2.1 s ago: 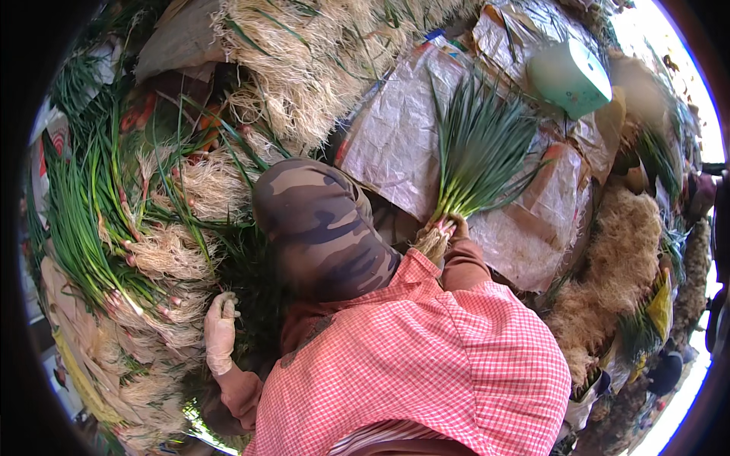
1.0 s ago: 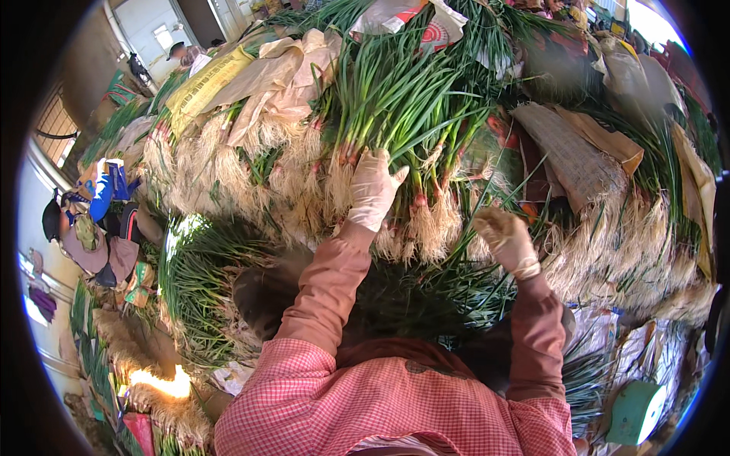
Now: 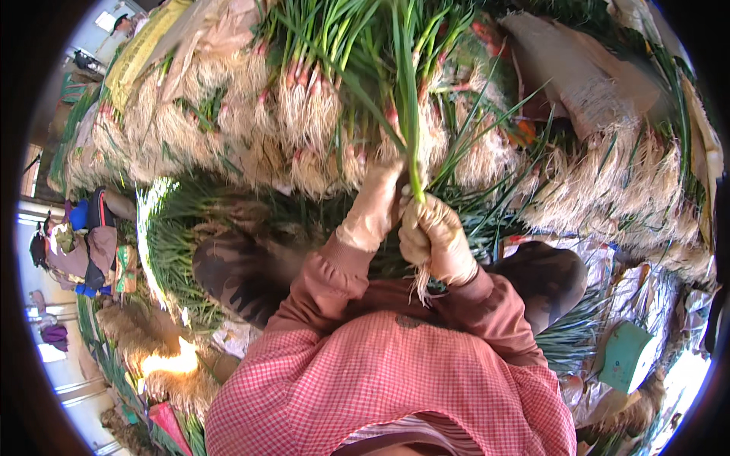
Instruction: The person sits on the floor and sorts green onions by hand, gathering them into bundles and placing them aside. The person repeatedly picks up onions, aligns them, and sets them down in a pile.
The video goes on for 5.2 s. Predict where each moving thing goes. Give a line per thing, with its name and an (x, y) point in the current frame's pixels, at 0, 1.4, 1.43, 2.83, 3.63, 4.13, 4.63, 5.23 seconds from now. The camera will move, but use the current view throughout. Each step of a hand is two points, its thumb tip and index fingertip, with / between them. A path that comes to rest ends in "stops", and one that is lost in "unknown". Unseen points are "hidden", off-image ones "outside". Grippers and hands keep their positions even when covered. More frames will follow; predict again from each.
bunch of green onions with pale roots: (413, 171) (466, 143) (467, 146) (511, 143) (468, 160) (495, 148) (478, 158) (554, 160)
left hand: (403, 151)/(418, 165) (457, 180)/(453, 167) (459, 178)/(456, 166) (312, 49)/(307, 44) (439, 179)/(435, 169) (310, 78)/(268, 50) (435, 200)/(445, 185) (421, 191)/(416, 193)
right hand: (425, 206)/(407, 198) (469, 172)/(454, 185) (470, 173)/(455, 187) (502, 175)/(481, 161) (460, 186)/(448, 197) (495, 176)/(480, 178) (463, 189)/(458, 183) (535, 188)/(525, 191)

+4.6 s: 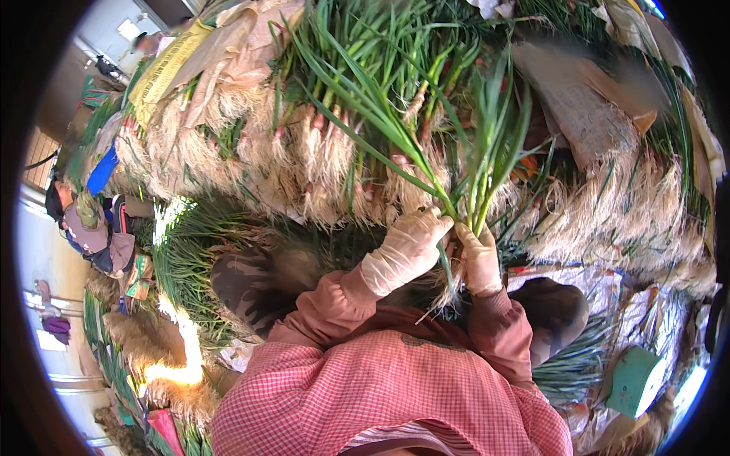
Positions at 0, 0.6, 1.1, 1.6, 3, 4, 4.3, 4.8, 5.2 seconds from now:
bunch of green onions with pale roots: (477, 194) (547, 193) (502, 176) (501, 195) (492, 195) (474, 149) (468, 168) (454, 182) (496, 167)
left hand: (436, 235)/(445, 220) (426, 225)/(421, 226) (440, 94)/(425, 90) (483, 204)/(484, 188) (481, 205)/(482, 200) (351, 100)/(338, 94) (404, 148)/(399, 142) (443, 208)/(445, 217) (407, 256)/(407, 242)
right hand: (462, 224)/(458, 218) (529, 222)/(520, 224) (491, 206)/(485, 206) (477, 225)/(476, 225) (474, 232)/(467, 235) (475, 195)/(453, 188) (457, 210)/(445, 209) (456, 231)/(452, 236) (485, 223)/(467, 208)

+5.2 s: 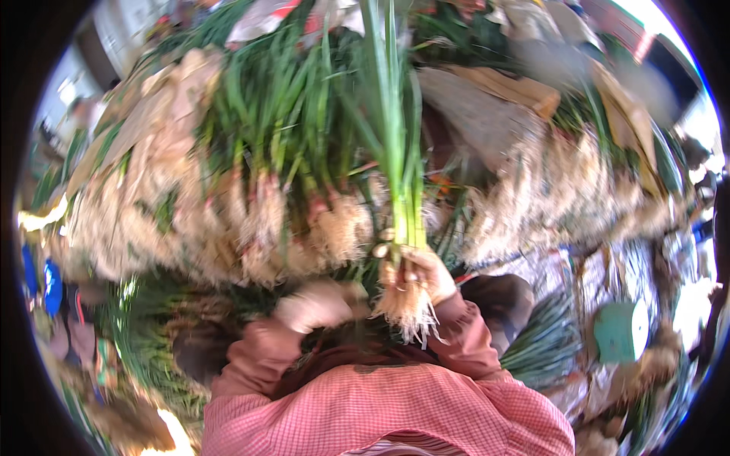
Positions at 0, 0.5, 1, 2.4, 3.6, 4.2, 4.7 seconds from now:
bunch of green onions with pale roots: (405, 194) (398, 206) (382, 211) (403, 211) (401, 214) (411, 207) (389, 225)
left hand: (347, 295)/(345, 282) (271, 139)/(277, 134) (359, 231)/(360, 226) (279, 160)/(267, 160) (380, 260)/(387, 262) (287, 205)/(274, 215) (315, 231)/(312, 231)
right hand: (406, 247)/(387, 237) (385, 252)/(368, 240) (361, 269)/(363, 270) (394, 262)/(385, 246) (405, 266)/(394, 254) (415, 271)/(393, 259) (379, 272)/(370, 257)

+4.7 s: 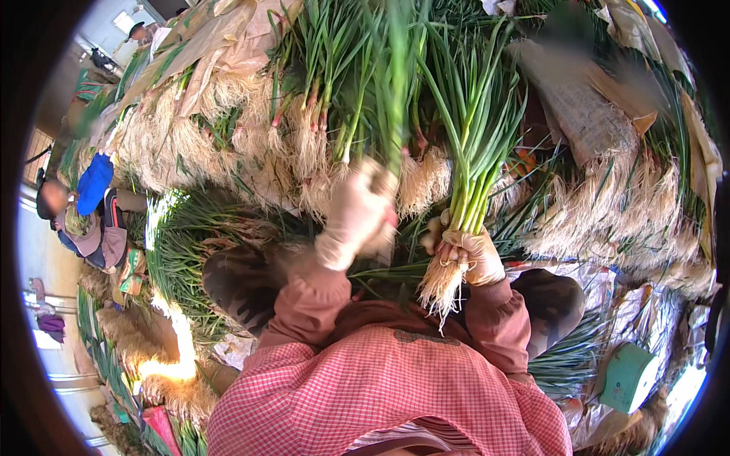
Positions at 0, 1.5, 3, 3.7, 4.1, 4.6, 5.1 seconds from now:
bunch of green onions with pale roots: (472, 188) (474, 169) (489, 177) (491, 183) (488, 189) (467, 199) (478, 199)
left hand: (391, 174)/(388, 174) (454, 174)/(447, 163) (303, 114)/(306, 110) (312, 78)/(297, 61) (330, 121)/(358, 130) (427, 189)/(433, 193) (422, 263)/(415, 258)
right hand: (450, 236)/(443, 217) (447, 227)/(446, 233) (474, 234)/(458, 212) (477, 230)/(461, 210) (478, 235)/(461, 214) (448, 246)/(438, 229) (463, 253)/(454, 233)

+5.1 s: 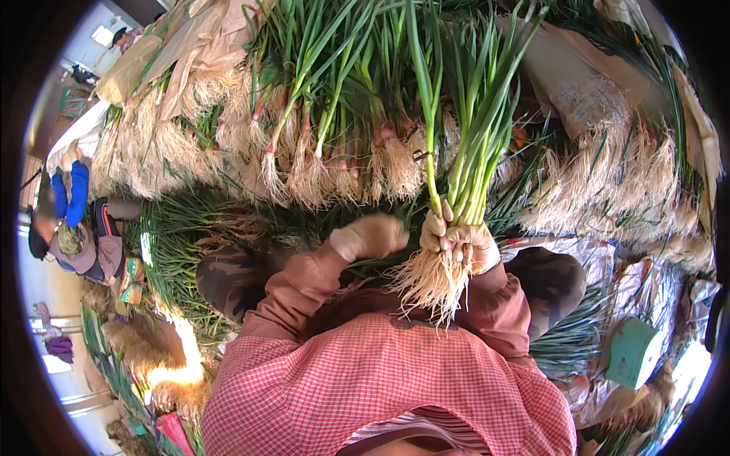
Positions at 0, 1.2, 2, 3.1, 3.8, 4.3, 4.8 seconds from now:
bunch of green onions with pale roots: (468, 177) (476, 180) (467, 153) (445, 164) (473, 138) (462, 152) (514, 149)
single green onion: hidden hidden (382, 104) (157, 193) hidden hidden hidden
left hand: (415, 246)/(408, 241) (421, 212)/(411, 218) (383, 130)/(382, 129) (188, 204)/(193, 204) (319, 82)/(319, 82) (434, 159)/(402, 123) (424, 199)/(415, 207)
right hand: (456, 233)/(445, 213) (471, 243)/(452, 227) (450, 218)/(439, 209) (431, 220)/(418, 210) (469, 202)/(452, 178) (455, 215)/(443, 203) (506, 218)/(491, 209)

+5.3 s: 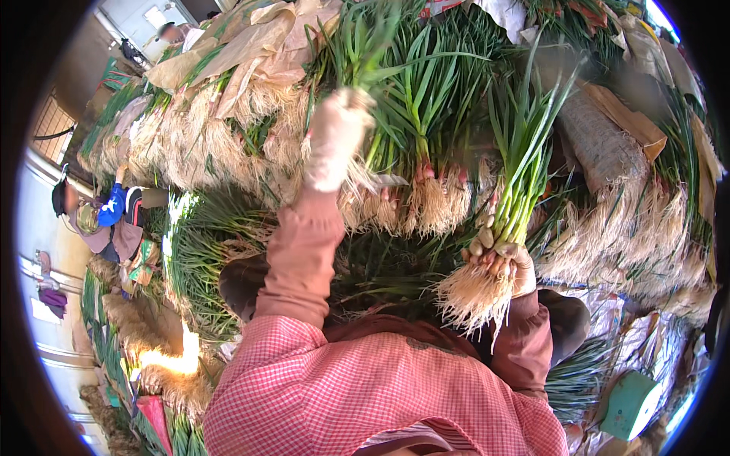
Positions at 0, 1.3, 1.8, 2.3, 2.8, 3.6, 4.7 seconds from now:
bunch of green onions with pale roots: (517, 199) (490, 222) (507, 227) (510, 224) (529, 204) (520, 206) (521, 212)
left hand: (370, 103)/(373, 110) (452, 212)/(462, 223) (417, 219)/(408, 232) (436, 154)/(429, 159) (470, 274)/(454, 264) (450, 223)/(460, 228) (423, 148)/(406, 145)
right hand: (502, 249)/(486, 223) (478, 270)/(461, 251) (498, 283)/(487, 266) (507, 264)/(484, 244) (526, 246)/(516, 238) (510, 255)/(492, 237) (508, 254)/(494, 223)

